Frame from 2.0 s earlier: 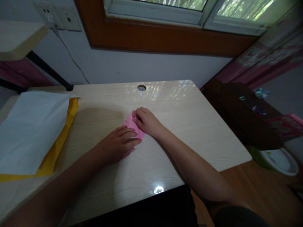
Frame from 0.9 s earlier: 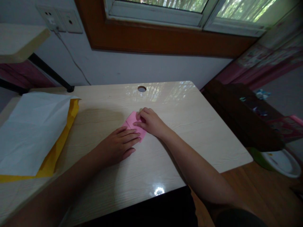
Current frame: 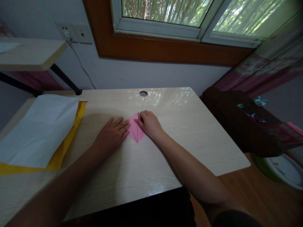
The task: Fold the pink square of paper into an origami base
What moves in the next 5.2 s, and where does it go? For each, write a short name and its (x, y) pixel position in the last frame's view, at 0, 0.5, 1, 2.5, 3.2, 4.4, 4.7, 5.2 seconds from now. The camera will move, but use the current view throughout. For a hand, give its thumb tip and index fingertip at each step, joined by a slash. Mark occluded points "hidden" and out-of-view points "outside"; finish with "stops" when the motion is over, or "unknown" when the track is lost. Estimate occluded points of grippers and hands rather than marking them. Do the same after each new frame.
pink origami paper: (136, 128) (133, 127) (134, 127) (135, 124) stops
left hand: (128, 133)/(132, 126) (128, 131)/(129, 122) (130, 127)/(130, 119) (133, 139)/(138, 133) (130, 139)/(135, 137) (129, 134)/(133, 126) (127, 132)/(132, 125) (127, 129)/(130, 125)
right hand: (136, 120)/(140, 119) (136, 120)/(139, 119) (136, 120)/(138, 118) (140, 118)/(142, 117) (144, 116)/(147, 117) (144, 116)/(144, 119) (143, 117)/(143, 120) (140, 123)/(139, 128)

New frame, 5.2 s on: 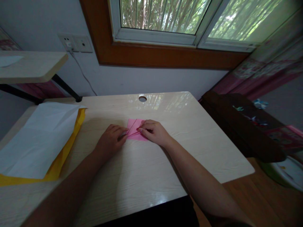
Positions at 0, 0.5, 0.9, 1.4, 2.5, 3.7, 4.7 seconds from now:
left hand: (127, 136)/(129, 131) (127, 136)/(130, 131) (127, 135)/(130, 131) (121, 134)/(129, 131) (128, 137)/(129, 135) (128, 137)/(129, 135) (123, 129)/(122, 122)
right hand: (140, 130)/(139, 134) (141, 131)/(141, 135) (140, 134)/(139, 135) (140, 136)/(139, 138) (143, 130)/(141, 132) (145, 123)/(145, 124) (147, 121)/(147, 121)

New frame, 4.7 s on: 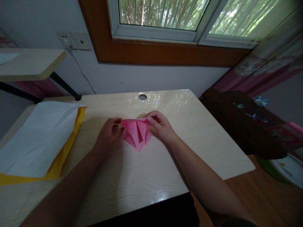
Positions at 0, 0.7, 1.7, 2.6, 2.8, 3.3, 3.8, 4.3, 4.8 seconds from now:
pink origami paper: (137, 132) (136, 137) (136, 140) (136, 135) (136, 136) (136, 137) stops
left hand: (124, 128)/(122, 121) (128, 137)/(132, 129) (130, 135)/(131, 129) (128, 133)/(129, 128) (130, 134)/(130, 130) stops
right hand: (148, 118)/(147, 119) (143, 128)/(142, 128) (139, 131)/(139, 132) (141, 127)/(145, 131) (140, 129)/(143, 131) (147, 134)/(139, 125) (144, 132)/(137, 125) (144, 129)/(139, 124) (139, 136)/(136, 131)

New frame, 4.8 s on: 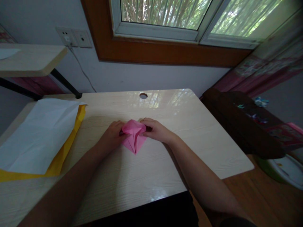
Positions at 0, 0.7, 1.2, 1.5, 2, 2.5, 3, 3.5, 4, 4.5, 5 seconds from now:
pink origami paper: (134, 135) (133, 133) (131, 137) (132, 136) (133, 133) (133, 133) (133, 129) stops
left hand: (130, 133)/(130, 130) (128, 129)/(124, 131) (128, 130)/(126, 129) (131, 130)/(131, 126) (129, 131)/(130, 118) (130, 133)/(124, 133) (131, 136)/(132, 130) (132, 140)/(132, 129) stops
right hand: (140, 135)/(136, 129) (141, 126)/(138, 114) (135, 131)/(132, 122) (133, 135)/(130, 120) (137, 129)/(136, 116) (138, 129)/(142, 125) (138, 130)/(139, 131) (138, 140)/(137, 135) (136, 140)/(135, 137) (137, 140)/(136, 140) (137, 141)/(135, 141)

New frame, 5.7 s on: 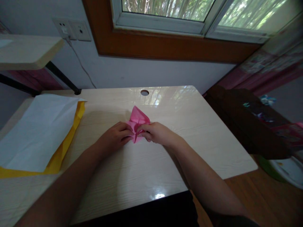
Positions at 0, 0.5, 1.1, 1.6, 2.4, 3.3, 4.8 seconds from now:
left hand: (132, 138)/(135, 136) (131, 142)/(136, 145) (132, 146)/(138, 147) (131, 147)/(137, 149) (131, 148)/(137, 149) (130, 147)/(137, 148) (132, 143)/(140, 141)

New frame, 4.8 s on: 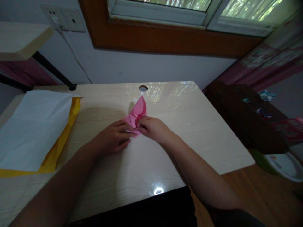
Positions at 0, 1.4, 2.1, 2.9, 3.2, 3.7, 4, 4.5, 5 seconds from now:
pink origami paper: (135, 119) (136, 119) (137, 119) (136, 118) (136, 119) (133, 126) (132, 129) (132, 131) (132, 132)
left hand: (130, 141)/(139, 138) (131, 141)/(136, 140) (130, 140)/(138, 138) (129, 138)/(138, 133) (130, 138)/(138, 134) (125, 122)/(123, 117) (126, 124)/(124, 124) (128, 127)/(122, 129) (128, 129)/(123, 127)
right hand: (137, 129)/(139, 129) (142, 128)/(144, 129) (141, 128)/(144, 129) (143, 120)/(141, 117) (143, 119)/(141, 117) (138, 126)/(137, 124) (138, 127)/(137, 126) (138, 124)/(138, 123) (135, 126)/(136, 124)

